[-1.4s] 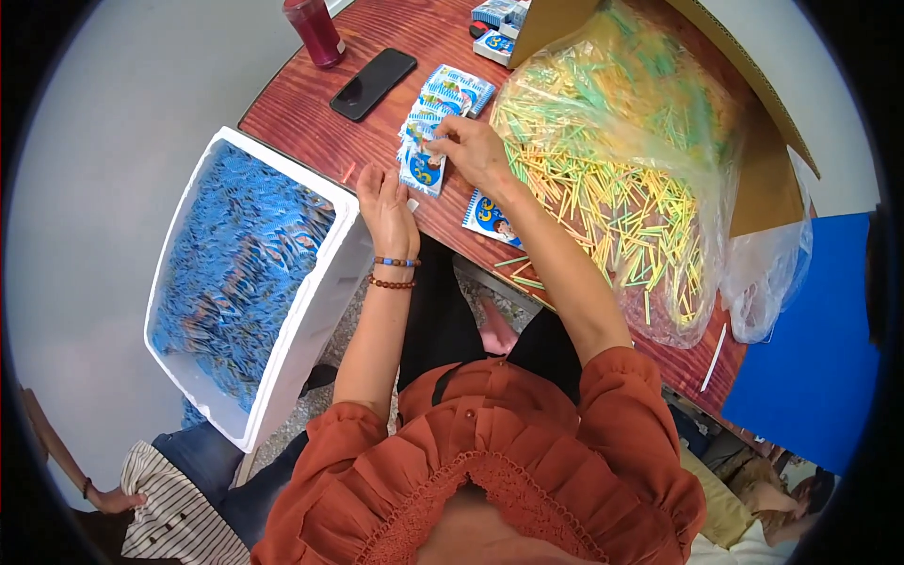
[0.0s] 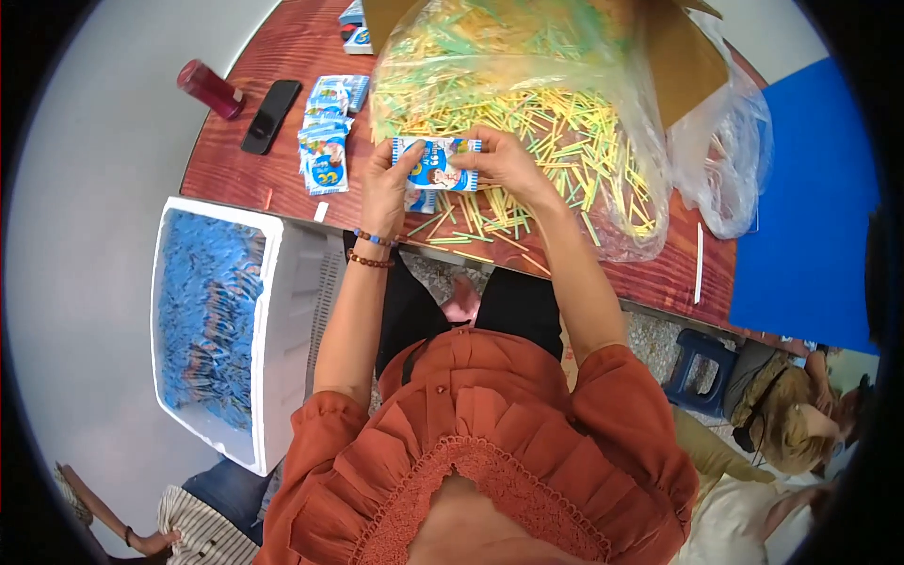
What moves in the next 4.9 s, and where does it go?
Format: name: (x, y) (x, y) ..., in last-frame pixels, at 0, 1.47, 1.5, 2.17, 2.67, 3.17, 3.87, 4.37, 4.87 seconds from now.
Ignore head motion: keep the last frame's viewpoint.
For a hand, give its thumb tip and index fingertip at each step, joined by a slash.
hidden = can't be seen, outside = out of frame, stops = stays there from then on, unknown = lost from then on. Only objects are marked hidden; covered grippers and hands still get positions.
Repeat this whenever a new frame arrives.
blue and white candy packet: (436, 164) (462, 164) (462, 163) (455, 155) (442, 152) (452, 157) (452, 160) (455, 163) (468, 164)
bunch of yellow and green candy straws: hidden hidden hidden hidden hidden hidden (567, 145) (572, 126) (591, 127)
left hand: (423, 148)/(423, 144) (439, 146)/(453, 161) (439, 146)/(453, 161) (435, 142)/(447, 156) (422, 143)/(434, 155) (437, 154)/(443, 160) (428, 149)/(442, 164) (431, 151)/(445, 166) (443, 151)/(458, 164)
right hand: (454, 155)/(454, 151) (542, 149)/(534, 141) (561, 140)/(555, 137) (580, 109)/(581, 110) (575, 106)/(580, 100) (595, 118)/(594, 110) (565, 126)/(566, 121) (557, 125)/(550, 127) (577, 120)/(563, 124)

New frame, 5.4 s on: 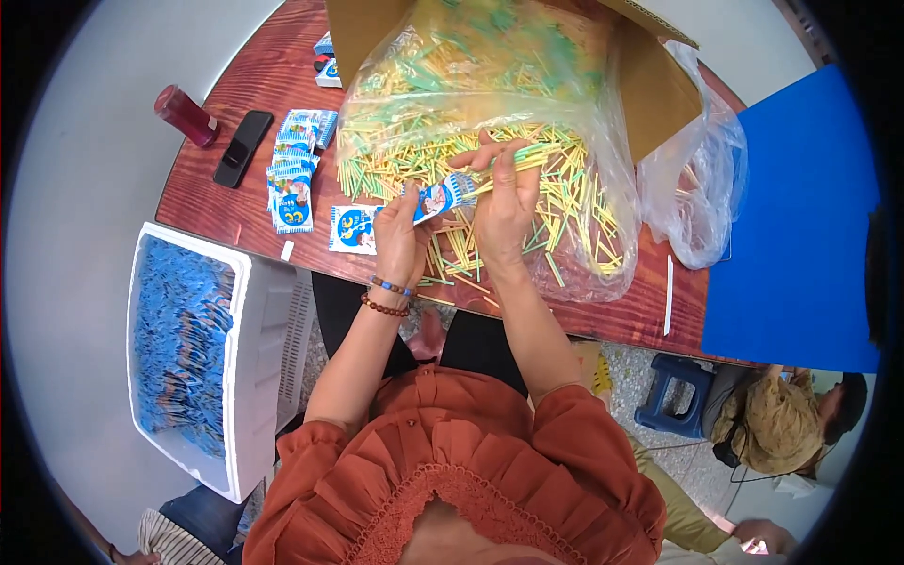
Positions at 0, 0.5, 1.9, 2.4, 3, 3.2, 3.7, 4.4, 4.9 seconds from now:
blue and white candy packet: (441, 198) (441, 180) (397, 171) (330, 190) (290, 216) stops
blue and white candy packet: (356, 229) (356, 229) (356, 229) (356, 229) (367, 230) (369, 229) (377, 213) (396, 206) (405, 214)
bunch of yellow and green candy straws: (506, 167) (465, 162) hidden hidden hidden hidden hidden hidden hidden
left hand: (408, 183)/(429, 196) (412, 169)/(433, 176) (365, 171)/(386, 156) (302, 202)/(308, 188) (266, 228)/(266, 218) (270, 225)/(269, 216) (369, 198)/(368, 193) (368, 194)/(380, 200) (378, 197)/(392, 206)
right hand: (507, 152)/(492, 150) (477, 148)/(452, 143) (396, 173)/(403, 147) (333, 177)/(337, 177) (387, 219)/(397, 201) (384, 214)/(397, 208) (391, 194)/(393, 195) (446, 186)/(441, 182) (445, 229)/(437, 220)

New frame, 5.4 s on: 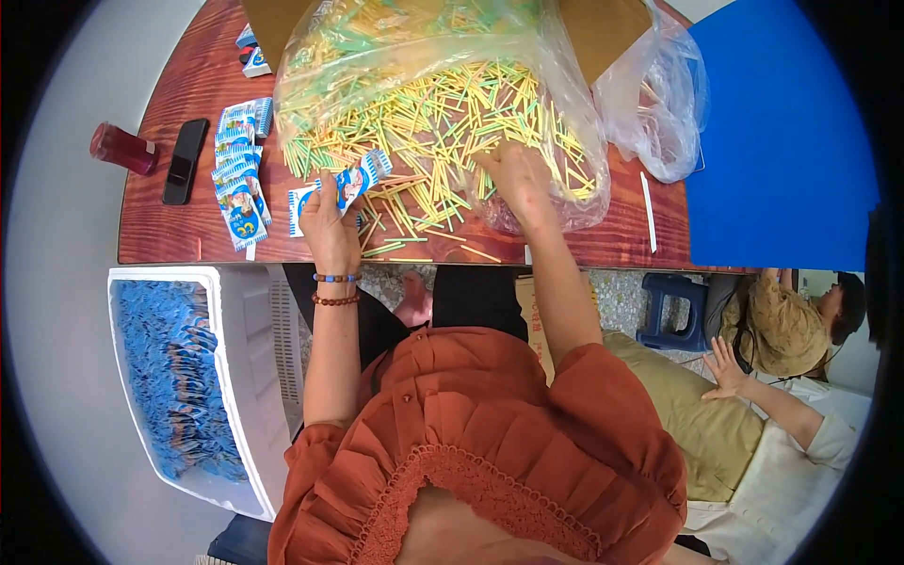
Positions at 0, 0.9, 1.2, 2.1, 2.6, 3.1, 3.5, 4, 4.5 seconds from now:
blue and white candy packet: (356, 178) (354, 176) (354, 176) (369, 169) (388, 148) (389, 145) (390, 133) (394, 124) (356, 121)
bunch of yellow and green candy straws: hidden (515, 117) (506, 105) (480, 116) (448, 108) (428, 117) hidden hidden hidden
left hand: (324, 176)/(341, 180) (318, 172)/(336, 174) (320, 174)/(334, 172) (337, 167)/(352, 167) (352, 147)/(373, 151) (359, 144)/(379, 148) (365, 130)/(383, 131) (364, 125)/(383, 120) (330, 129)/(343, 112)
right hand: (482, 156)/(501, 162) (514, 129)/(524, 119) (499, 117)/(501, 103) (482, 103)/(478, 100) (462, 87)/(436, 91) (433, 103)/(401, 86) (417, 92)/(405, 76) (424, 81)/(409, 67) (404, 106)/(389, 109)

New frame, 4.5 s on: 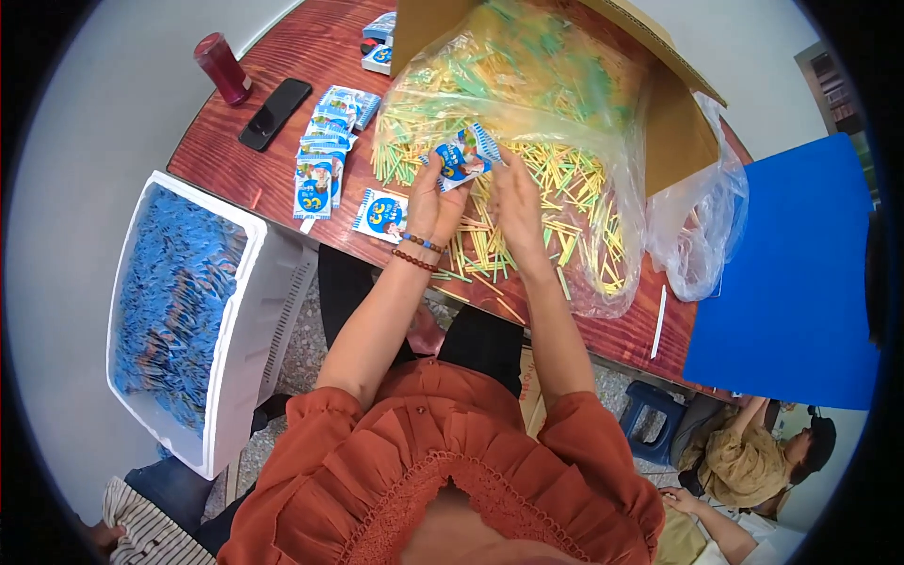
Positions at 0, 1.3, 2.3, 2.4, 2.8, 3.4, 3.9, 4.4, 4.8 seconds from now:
blue and white candy packet: (463, 157) (314, 196) stops
blue and white candy packet: (383, 215) (404, 195) (440, 195) (445, 195) (441, 200) (457, 192) (439, 189) (448, 191) (453, 190)
left hand: (433, 152)/(448, 142) (362, 171)/(369, 165) (410, 176)/(421, 186) (414, 174)/(426, 186) (416, 178)/(424, 183) (424, 171)/(435, 190) (406, 174)/(420, 190) (415, 177)/(428, 185) (414, 178)/(427, 188)
right hand: (505, 163)/(489, 159) (431, 196)/(434, 197) (488, 188)/(479, 186) (488, 200)/(485, 187) (466, 214)/(463, 195) (540, 176)/(534, 170) (558, 166)/(562, 161) (563, 174)/(572, 172) (557, 174)/(561, 170)

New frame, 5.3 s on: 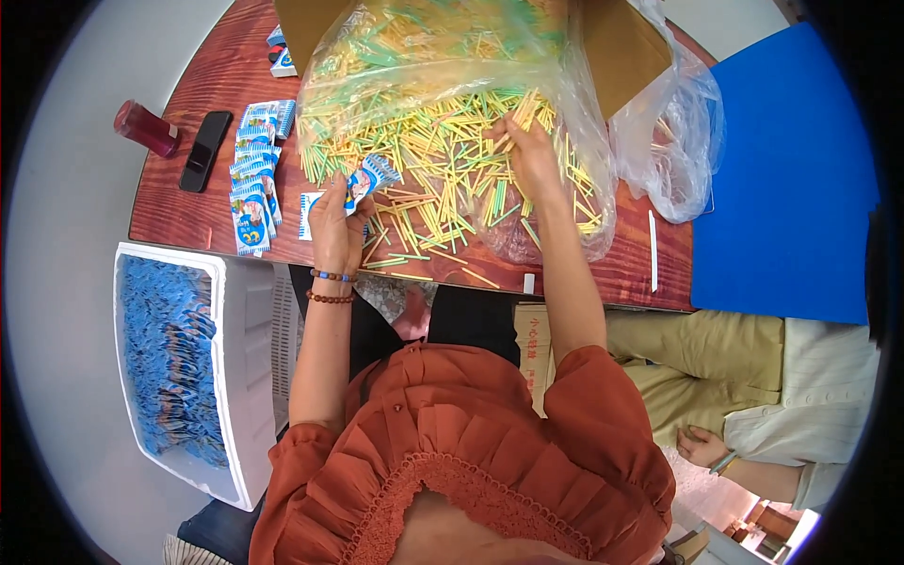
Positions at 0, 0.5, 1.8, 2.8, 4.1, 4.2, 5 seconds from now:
blue and white candy packet: (366, 181) (389, 177) (393, 182) (403, 168) (394, 158) (387, 163) (301, 168)
bunch of yellow candy straws: (520, 119) (496, 134) (452, 142) (431, 141) (431, 126) hidden hidden
left hand: (341, 174)/(355, 181) (358, 172)/(377, 178) (365, 173)/(380, 178) (373, 162)/(394, 159) (359, 158)/(381, 154) (356, 159)/(377, 154) (279, 190)/(283, 174)
right hand: (504, 127)/(497, 124) (497, 120)/(479, 126) (447, 134)/(429, 129) (438, 141)/(419, 121) (429, 129)/(432, 132) (409, 138)/(412, 139) (312, 153)/(311, 154)

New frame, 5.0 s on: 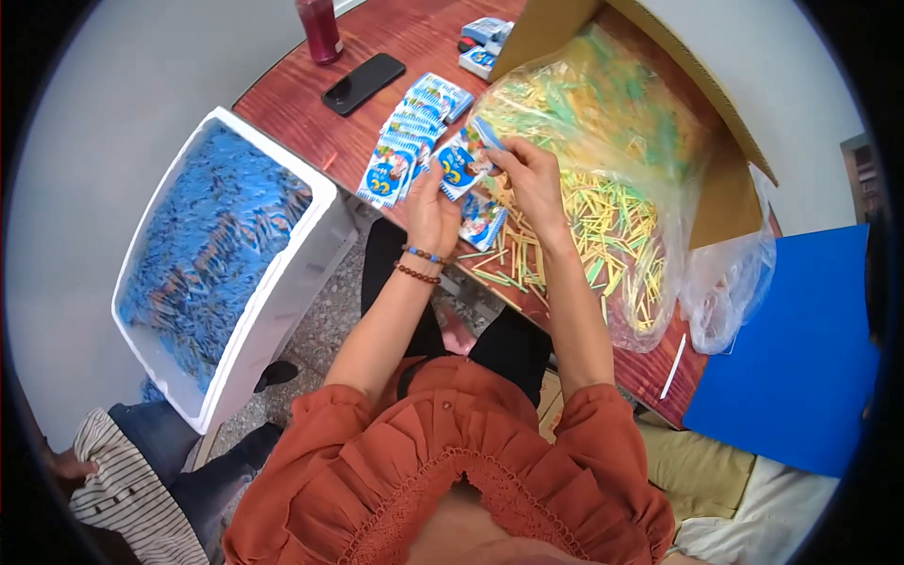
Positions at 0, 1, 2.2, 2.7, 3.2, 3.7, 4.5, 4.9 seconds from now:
stack of blue and white candy packets: (407, 141) (402, 134) (405, 145) (294, 184) (249, 234) (258, 236) stops
left hand: (430, 164)/(438, 152) (413, 171)/(367, 133) (414, 164)/(362, 131) (308, 204)/(231, 186) (251, 256)/(213, 234) (259, 263)/(238, 265) (251, 252)/(235, 264) (253, 255)/(238, 267)
right hand: (489, 153)/(483, 154) (404, 112)/(408, 111) (383, 179)/(393, 135) (276, 211)/(272, 180) (243, 242)/(245, 215) (252, 234)/(250, 202) (274, 235)/(277, 234) (250, 227)/(252, 227)

